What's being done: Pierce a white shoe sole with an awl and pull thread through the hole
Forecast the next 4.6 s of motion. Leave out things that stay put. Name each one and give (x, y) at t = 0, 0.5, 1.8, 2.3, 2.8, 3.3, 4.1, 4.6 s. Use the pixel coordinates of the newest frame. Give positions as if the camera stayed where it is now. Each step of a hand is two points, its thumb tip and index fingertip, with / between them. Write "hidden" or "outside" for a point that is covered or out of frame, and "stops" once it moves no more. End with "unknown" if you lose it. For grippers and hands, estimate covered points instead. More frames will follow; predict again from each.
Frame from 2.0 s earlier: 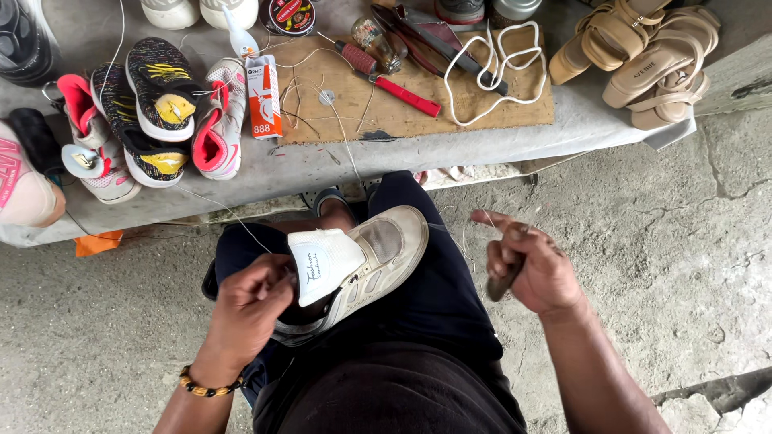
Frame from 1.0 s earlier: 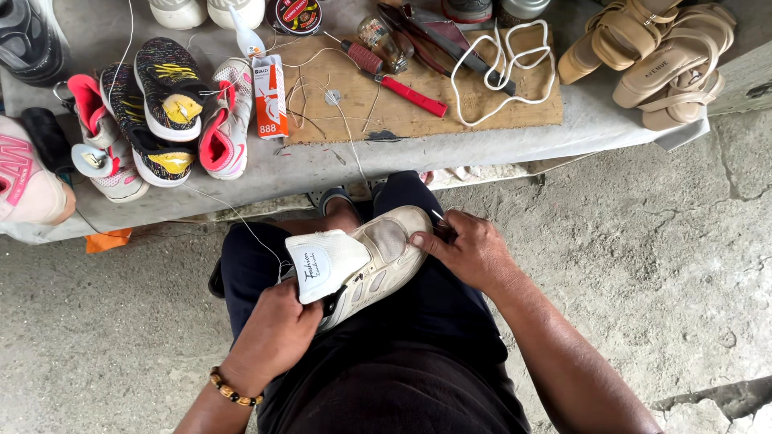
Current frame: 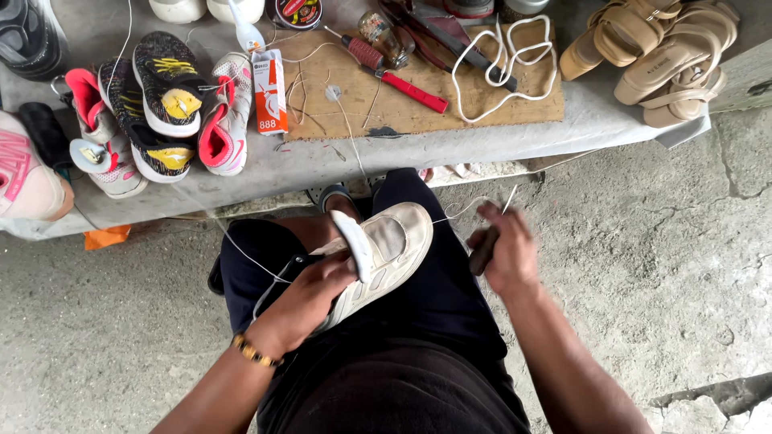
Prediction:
dark-handled awl: (486, 244) (498, 256) (457, 241) (448, 231) (440, 233) (441, 233) (462, 224) (464, 225)
white stitching thread: (259, 265) (256, 262) (258, 260) (252, 257) (251, 253) (251, 256) (249, 251) (248, 225)
left hand: (359, 256)/(375, 267) (368, 209)/(389, 238) (360, 222)/(384, 242) (354, 222)/(392, 231) (367, 217)/(402, 243) (355, 219)/(393, 240) (321, 301)/(301, 291) (325, 300)/(319, 247)
right hand: (491, 206)/(484, 206) (494, 258)/(480, 233) (473, 247)/(449, 234) (469, 235)/(435, 232) (459, 236)/(430, 238) (443, 237)/(422, 239) (457, 234)/(435, 225) (457, 234)/(441, 222)

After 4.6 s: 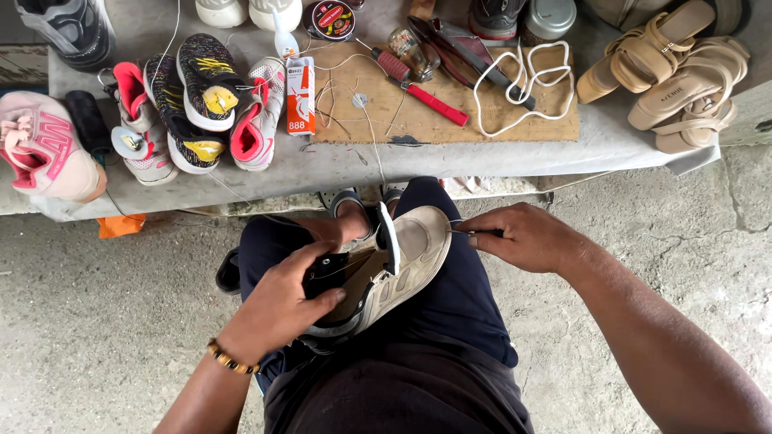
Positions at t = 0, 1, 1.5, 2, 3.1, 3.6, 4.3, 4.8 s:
dark-handled awl: (478, 233) (454, 234) (454, 235) (453, 235) (470, 228) (455, 240) (462, 234) (469, 231)
white stitching thread: (271, 217) (288, 239) (299, 233) (295, 232) (280, 242) (279, 244) (277, 239) (290, 224)
left hand: (339, 295)/(336, 244) (360, 284)/(378, 276) (323, 333)/(328, 320) (360, 294)/(367, 292) (342, 297)/(345, 294) (359, 281)/(362, 278) (324, 286)/(320, 306) (286, 288)/(281, 301)
right hand: (470, 240)/(455, 229) (450, 237)/(456, 237) (455, 237)/(460, 238) (453, 239)/(459, 239) (446, 234)/(490, 241) (447, 242)/(455, 263) (427, 248)/(461, 252) (469, 238)/(456, 230)

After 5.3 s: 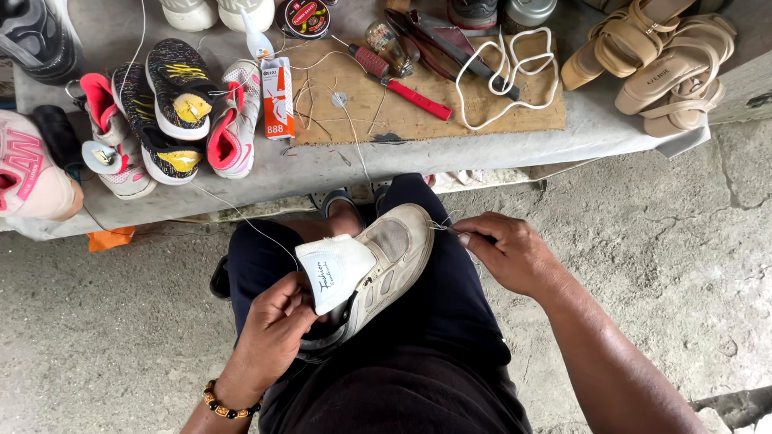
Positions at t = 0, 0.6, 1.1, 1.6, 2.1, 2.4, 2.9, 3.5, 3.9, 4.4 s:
dark-handled awl: (466, 234) (505, 257) (550, 242) (488, 273) (447, 231) (444, 232) (481, 246) (456, 251) (455, 250) (455, 241)
white stitching thread: (275, 244) (276, 243) (278, 246) (275, 247) (273, 247) (268, 242) (262, 263) (259, 258) stops
left hand: (319, 307)/(330, 294) (331, 298)/(340, 292) (340, 304)/(347, 285) (332, 310)/(326, 318) (333, 306)/(327, 309) (300, 302)/(279, 330) (368, 255)/(388, 264) (360, 210)/(396, 220) (359, 213)/(398, 223) (354, 222)/(398, 241)
right hand: (466, 237)/(451, 230) (497, 230)/(481, 231) (565, 201)/(553, 156) (507, 217)/(503, 249) (415, 244)/(451, 236) (416, 242)/(452, 238) (478, 230)/(465, 219) (465, 259)/(448, 233) (464, 261)/(447, 237) (472, 249)/(448, 237)

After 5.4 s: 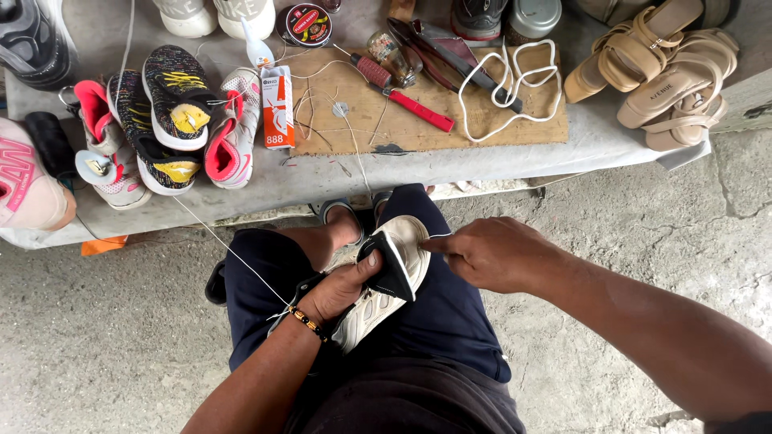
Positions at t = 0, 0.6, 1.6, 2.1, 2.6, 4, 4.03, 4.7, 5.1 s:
white sneaker: (381, 280) (380, 279) (367, 299) (379, 275) (377, 273) (369, 274) (369, 275) (359, 285) (365, 285)
dark-handled awl: (439, 247) (453, 247) (453, 248) (443, 244) (435, 244) (510, 257) (509, 257) (444, 247) (459, 246)
white stitching thread: (253, 272) (255, 271) (255, 268) (266, 256) (257, 265) (256, 267) (256, 268) (282, 305) (254, 263)
left hand: (378, 259)/(395, 267) (361, 309)/(357, 294) (299, 354)/(304, 348) (343, 306)/(359, 294) (358, 278)/(355, 288) (343, 314)/(334, 324) (342, 315)/(333, 325) (268, 323)/(257, 331) (296, 311)/(304, 298)
right hand: (451, 252)/(424, 249) (463, 253)/(433, 242) (459, 257)/(436, 240) (445, 251)/(447, 252) (428, 241)/(448, 252) (510, 211)/(502, 237) (497, 218)/(493, 240) (412, 260)/(444, 263) (458, 252)/(448, 243)

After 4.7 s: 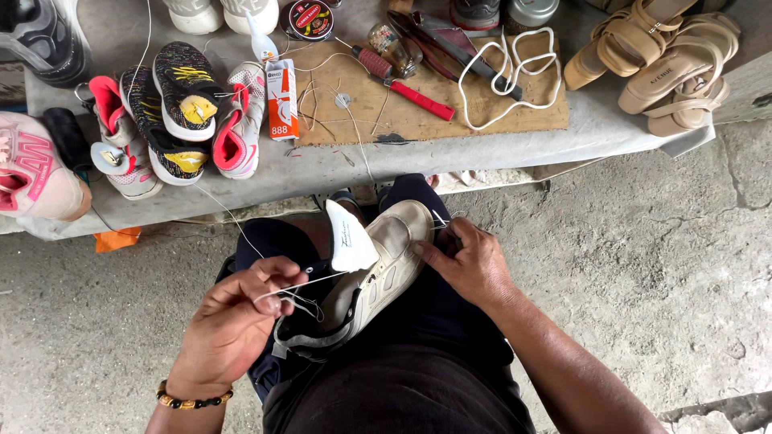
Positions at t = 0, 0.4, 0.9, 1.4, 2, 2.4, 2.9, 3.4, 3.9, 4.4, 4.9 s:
white sneaker: (364, 272) (370, 271) (372, 270) (371, 270) (370, 267) (371, 265) (366, 269) (363, 271) (375, 264) stops
dark-handled awl: (448, 234) (463, 233) (466, 240) (562, 253) (457, 226) (472, 232) (443, 230) (443, 230) (485, 241) (460, 249) (459, 253)
white stitching thread: (289, 289) (261, 250) (265, 251) (263, 255) (264, 256) (266, 256) (267, 251) (278, 259) (268, 254) (263, 258) (262, 257)
left hand: (275, 306)/(265, 313) (303, 296)/(310, 283) (326, 299)/(339, 285) (330, 298)/(344, 292) (345, 298)/(323, 318) (337, 309)/(330, 316) (323, 292)/(298, 319) (289, 294)/(268, 319) (354, 287)/(368, 270) (364, 220)/(392, 225) (357, 218)/(392, 224)
right hand: (416, 248)/(448, 250) (462, 239)/(452, 230) (474, 242)/(459, 233) (598, 216)/(578, 184) (446, 234)/(450, 244) (456, 223)/(455, 209) (414, 245)/(447, 241) (413, 242)/(453, 243) (488, 222)/(477, 210) (465, 256)/(449, 227) (464, 258)/(445, 235)

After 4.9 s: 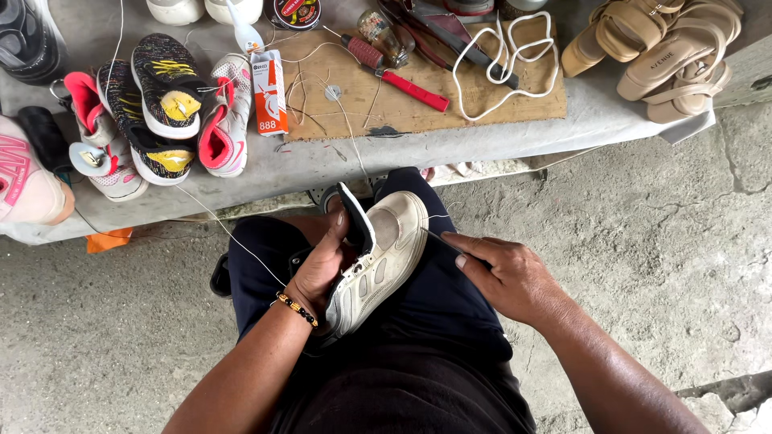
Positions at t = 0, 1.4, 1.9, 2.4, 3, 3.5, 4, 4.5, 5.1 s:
white sneaker: (374, 260) (384, 261) (375, 265) (368, 267) (364, 273) (374, 260) stops
dark-handled awl: (456, 247) (434, 232) (446, 232) (455, 231) (447, 230) (435, 232) (426, 231) (446, 232) (503, 252)
left hand: (351, 214)/(387, 219) (398, 263)/(402, 249) (363, 247)/(376, 259) (326, 301)/(317, 258) (297, 344)/(315, 325) (363, 267)/(377, 259) (373, 252)/(381, 235) (372, 277)/(376, 251) (373, 303)/(378, 292)
right hand: (461, 252)/(441, 229) (440, 237)/(418, 235) (451, 234)/(427, 228) (453, 240)/(428, 225) (452, 238)/(430, 226) (437, 236)/(434, 231) (417, 227)/(435, 234) (419, 241)/(469, 245) (503, 205)/(492, 231)

